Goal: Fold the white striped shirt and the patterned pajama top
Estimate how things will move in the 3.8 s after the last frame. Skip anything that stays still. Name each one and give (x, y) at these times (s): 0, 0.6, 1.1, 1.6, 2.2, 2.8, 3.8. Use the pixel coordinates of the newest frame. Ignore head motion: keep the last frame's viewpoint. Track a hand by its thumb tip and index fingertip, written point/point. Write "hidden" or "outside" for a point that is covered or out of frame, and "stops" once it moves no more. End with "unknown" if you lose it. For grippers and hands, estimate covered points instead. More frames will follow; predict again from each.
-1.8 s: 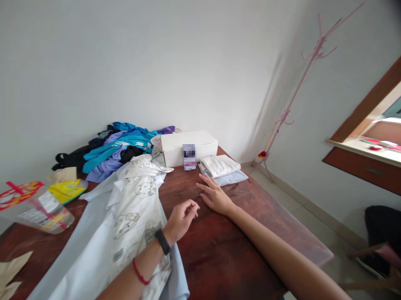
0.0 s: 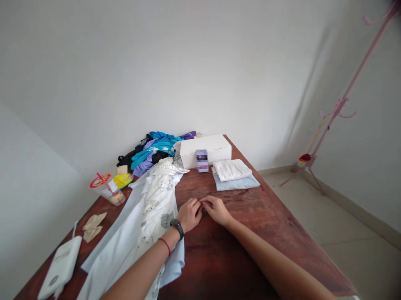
right hand: (204, 202)/(199, 203) (202, 206)/(199, 209) (204, 207)/(201, 210) (204, 207)/(197, 209) (205, 206)/(203, 211) (207, 207)/(199, 206) (203, 208)/(197, 209)

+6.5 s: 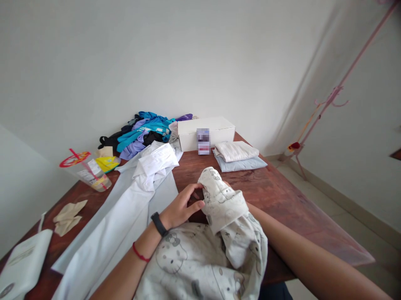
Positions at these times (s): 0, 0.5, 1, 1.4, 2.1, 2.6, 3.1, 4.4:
white patterned pajama top: (210, 248) (210, 249) (202, 248) (195, 246) (193, 252) (190, 261) stops
left hand: (205, 205)/(205, 187) (211, 225)/(210, 194) (189, 183)/(190, 183) (185, 179)/(185, 180) (187, 183)/(187, 182) (178, 183)/(178, 179) (188, 188)/(186, 189) (174, 182)/(172, 178)

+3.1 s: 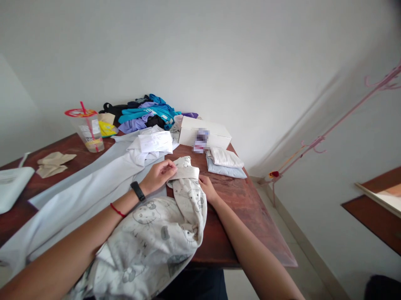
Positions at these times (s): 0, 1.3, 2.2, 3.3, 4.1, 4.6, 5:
left hand: (178, 170)/(175, 172) (166, 164)/(165, 160) (171, 162)/(173, 164) (177, 171)/(178, 162) (151, 145)/(154, 145) (173, 165)/(173, 173) (166, 155)/(170, 159)
right hand: (193, 178)/(195, 186) (189, 184)/(188, 185) (189, 184)/(201, 163) (185, 192)/(186, 177) (211, 174)/(215, 177) unknown

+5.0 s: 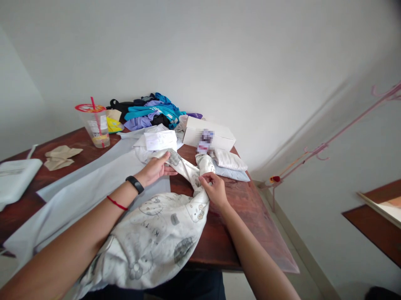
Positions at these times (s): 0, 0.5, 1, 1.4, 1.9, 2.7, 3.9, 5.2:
white patterned pajama top: (160, 227) (152, 220) (155, 220) (157, 222) (197, 226) (201, 217) (188, 216) (172, 278)
left hand: (172, 153)/(176, 158) (149, 137)/(156, 141) (181, 186)/(174, 189) (173, 204)/(181, 202) (163, 211)/(202, 203) (191, 184)/(185, 184) (188, 177)/(189, 178) (115, 200)/(113, 199)
right hand: (200, 177)/(201, 180) (200, 177)/(199, 176) (184, 198)/(179, 186) (184, 199)/(185, 189) (194, 183)/(199, 190) (205, 177)/(211, 182) (192, 185)/(192, 177) (239, 232)/(237, 225)

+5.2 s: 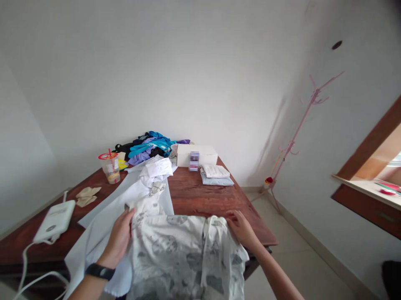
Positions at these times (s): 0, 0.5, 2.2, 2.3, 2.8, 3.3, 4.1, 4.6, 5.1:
white patterned pajama top: (182, 254) (171, 265) (179, 225) (179, 225) (183, 225) stops
left hand: (139, 208)/(137, 210) (134, 221)/(134, 222) (157, 192)/(151, 192) (168, 190)/(165, 189) (193, 184)/(193, 180) (192, 183)/(193, 180) (190, 186)/(192, 179) (190, 184)/(191, 177) (190, 182)/(192, 176)
right hand: (226, 219)/(224, 216) (211, 236)/(203, 230) (213, 197)/(214, 186) (214, 196)/(216, 185) (215, 191)/(217, 185) (212, 183)/(213, 183) (212, 192)/(210, 183) (214, 189)/(212, 185) (215, 184)/(217, 185)

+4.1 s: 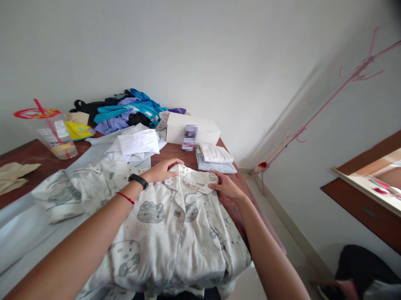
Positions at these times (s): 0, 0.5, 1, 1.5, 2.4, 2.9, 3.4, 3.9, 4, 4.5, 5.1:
left hand: (180, 174)/(184, 164) (180, 172)/(182, 161) (180, 169)/(183, 160) (172, 177)/(186, 172) (194, 194)/(191, 183) (195, 194)/(190, 165) (195, 198)/(206, 191) (199, 206)/(206, 196) stops
right hand: (209, 186)/(208, 171) (213, 183)/(211, 175) (215, 175)/(217, 175) (213, 174)/(214, 174) (210, 183)/(211, 166) (207, 197)/(204, 179) (206, 195)/(204, 175) (206, 195)/(206, 173) (206, 195)/(206, 173) (224, 222)/(218, 200) (230, 241)/(230, 234)

